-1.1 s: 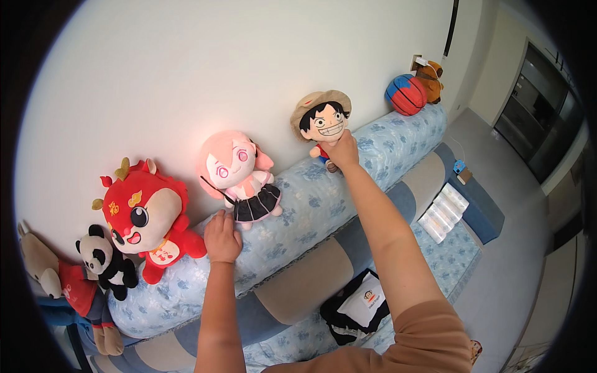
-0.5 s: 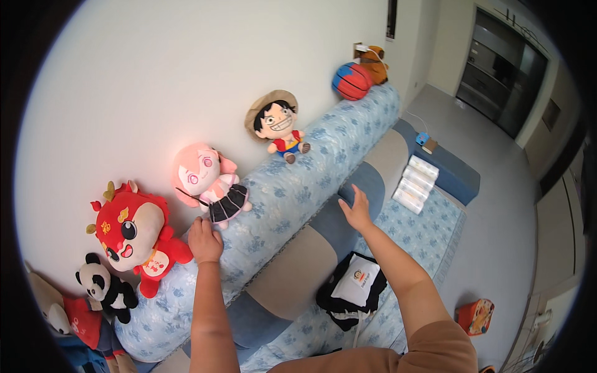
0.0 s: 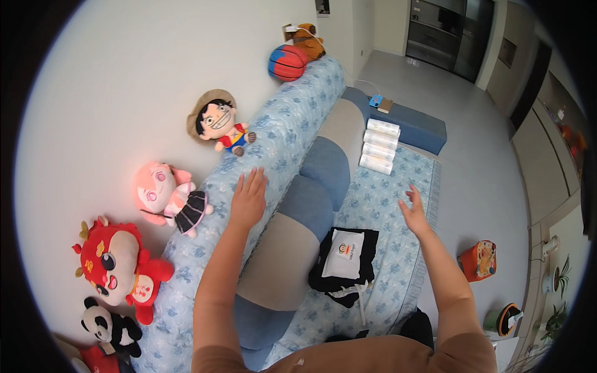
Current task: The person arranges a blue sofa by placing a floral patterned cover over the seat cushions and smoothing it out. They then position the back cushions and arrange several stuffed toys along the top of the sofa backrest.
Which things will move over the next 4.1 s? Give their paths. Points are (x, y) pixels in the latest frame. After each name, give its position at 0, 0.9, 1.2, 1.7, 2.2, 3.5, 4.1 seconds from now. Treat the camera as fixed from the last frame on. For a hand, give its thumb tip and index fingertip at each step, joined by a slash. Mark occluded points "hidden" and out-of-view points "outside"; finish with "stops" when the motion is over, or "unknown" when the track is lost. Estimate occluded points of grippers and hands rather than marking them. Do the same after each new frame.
red and blue plush basketball: (287, 63) (287, 63) (287, 63) (285, 67) (254, 93) stops
brown capybara plush: (309, 43) (309, 43) (309, 43) (309, 43) (309, 43) (307, 42) (309, 60)
left hand: (260, 197)/(262, 178) (285, 142)/(270, 122) (287, 141)/(273, 123) (290, 141)/(274, 123) (290, 142)/(274, 125) (287, 145)/(271, 130) (287, 145)/(272, 130)
right hand: (399, 202)/(411, 185) (330, 82)/(331, 62) (293, 73)/(301, 49) (293, 74)/(295, 56) (272, 96)/(259, 76) (311, 51)/(310, 44) (300, 49)/(301, 51)

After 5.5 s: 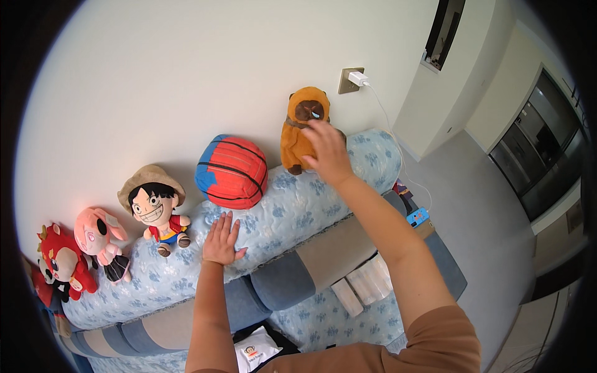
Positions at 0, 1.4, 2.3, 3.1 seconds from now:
left hand: (245, 248)/(236, 221) (244, 248)/(235, 220) (249, 253)/(241, 232) outside/(303, 365)
right hand: (308, 157)/(310, 127) (335, 144)/(351, 122) (447, 305)/(455, 296) (453, 300)/(452, 293)

